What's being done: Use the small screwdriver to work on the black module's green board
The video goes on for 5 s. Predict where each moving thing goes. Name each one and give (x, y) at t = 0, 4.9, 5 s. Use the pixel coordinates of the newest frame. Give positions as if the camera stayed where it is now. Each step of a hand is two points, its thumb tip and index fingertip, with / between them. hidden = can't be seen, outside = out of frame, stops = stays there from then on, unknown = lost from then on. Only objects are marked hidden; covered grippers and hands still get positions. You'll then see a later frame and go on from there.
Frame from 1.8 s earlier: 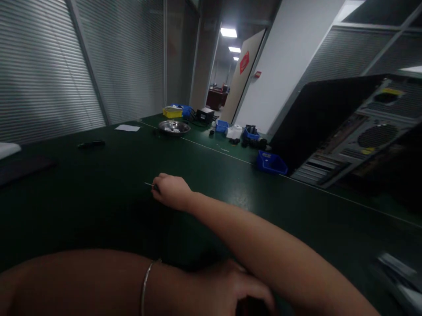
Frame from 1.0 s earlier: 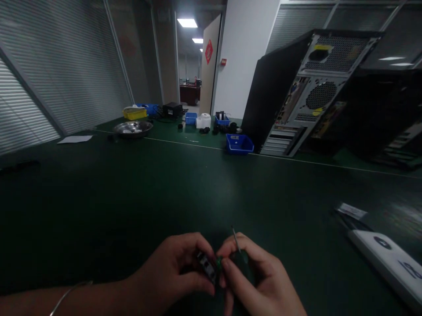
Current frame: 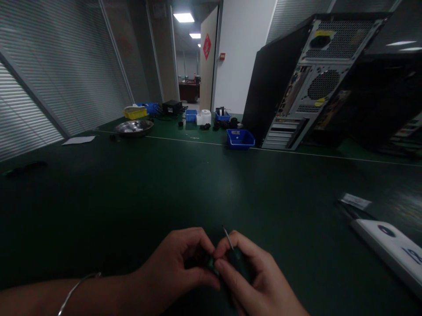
small green-handled screwdriver: (235, 256) hidden (229, 248)
black plastic module: (203, 261) (203, 224) (204, 221)
small green circuit board: (211, 262) hidden (202, 220)
left hand: (224, 292)/(216, 268) (202, 220)/(212, 212) (206, 229)/(213, 213)

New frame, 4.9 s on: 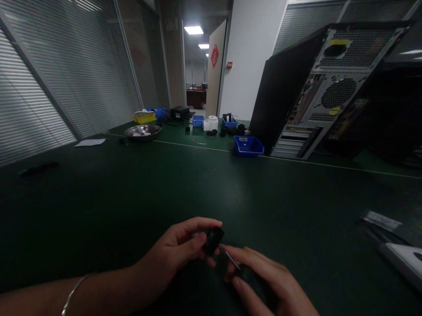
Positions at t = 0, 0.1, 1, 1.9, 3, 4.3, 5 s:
small green-handled screwdriver: hidden (243, 270) (250, 284) (249, 271) (247, 261) (261, 256) (253, 300)
black plastic module: (213, 240) (214, 236) (214, 253) (215, 253) (211, 277) (208, 276) (213, 280)
small green circuit board: hidden (210, 234) (213, 251) (215, 250) (229, 261) (233, 260) (224, 282)
left hand: (212, 234)/(222, 226) (217, 245)/(223, 227) (217, 260)/(225, 251) (218, 254)/(223, 252) (214, 293)/(224, 279) outside/(231, 259) (232, 315)/(225, 288)

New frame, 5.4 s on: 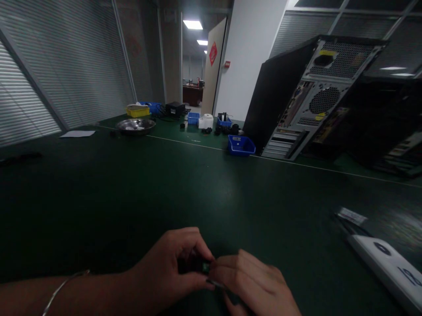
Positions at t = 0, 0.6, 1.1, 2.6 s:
small green-handled screwdriver: (229, 293) (229, 292) (236, 265) (230, 260)
black plastic module: (198, 265) (204, 250) (207, 254) (203, 232)
small green circuit board: (206, 267) (206, 252) hidden hidden
left hand: (214, 287)/(211, 272) (212, 266)/(217, 255) (212, 265)/(215, 254) (206, 236)/(208, 226)
right hand: (222, 289)/(204, 283) (226, 280)/(204, 269) (222, 266)/(217, 260) (227, 268)/(212, 249)

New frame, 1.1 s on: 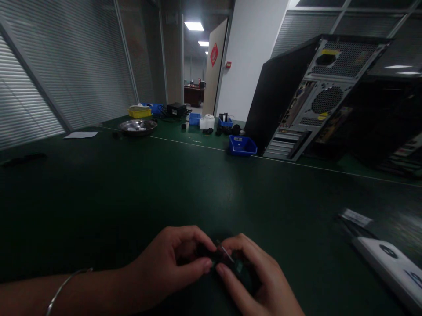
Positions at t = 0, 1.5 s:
black plastic module: (208, 255) (204, 233)
left hand: (213, 266)/(217, 255) (208, 237)/(209, 226)
right hand: (224, 267)/(219, 261) (229, 270)/(213, 250)

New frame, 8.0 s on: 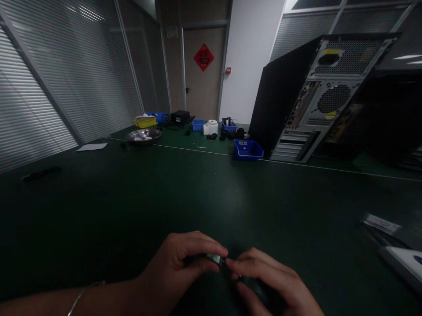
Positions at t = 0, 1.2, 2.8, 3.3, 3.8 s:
small green-handled screwdriver: (248, 282) (253, 266) (257, 279) hidden hidden
black plastic module: (214, 259) (207, 274) (214, 288) (224, 287) (224, 286)
small green circuit board: (214, 258) hidden (238, 283) (235, 286) (231, 289)
left hand: (221, 266)/(231, 256) (221, 286)/(225, 287) (221, 313)/(225, 277) outside/(231, 274) outside/(230, 273)
right hand: (244, 283)/(221, 274) (246, 268)/(234, 250) (246, 292)/(248, 293) unknown

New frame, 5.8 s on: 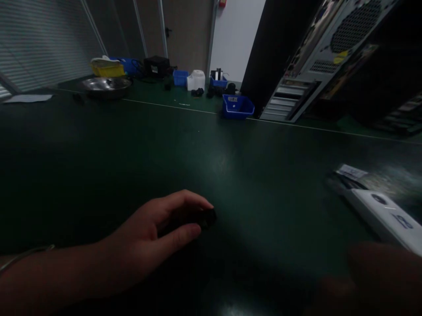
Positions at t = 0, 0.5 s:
small green-handled screwdriver: (245, 213) (257, 220)
black plastic module: (204, 218) (196, 204)
left hand: (202, 229)/(213, 214) (194, 208)/(207, 196)

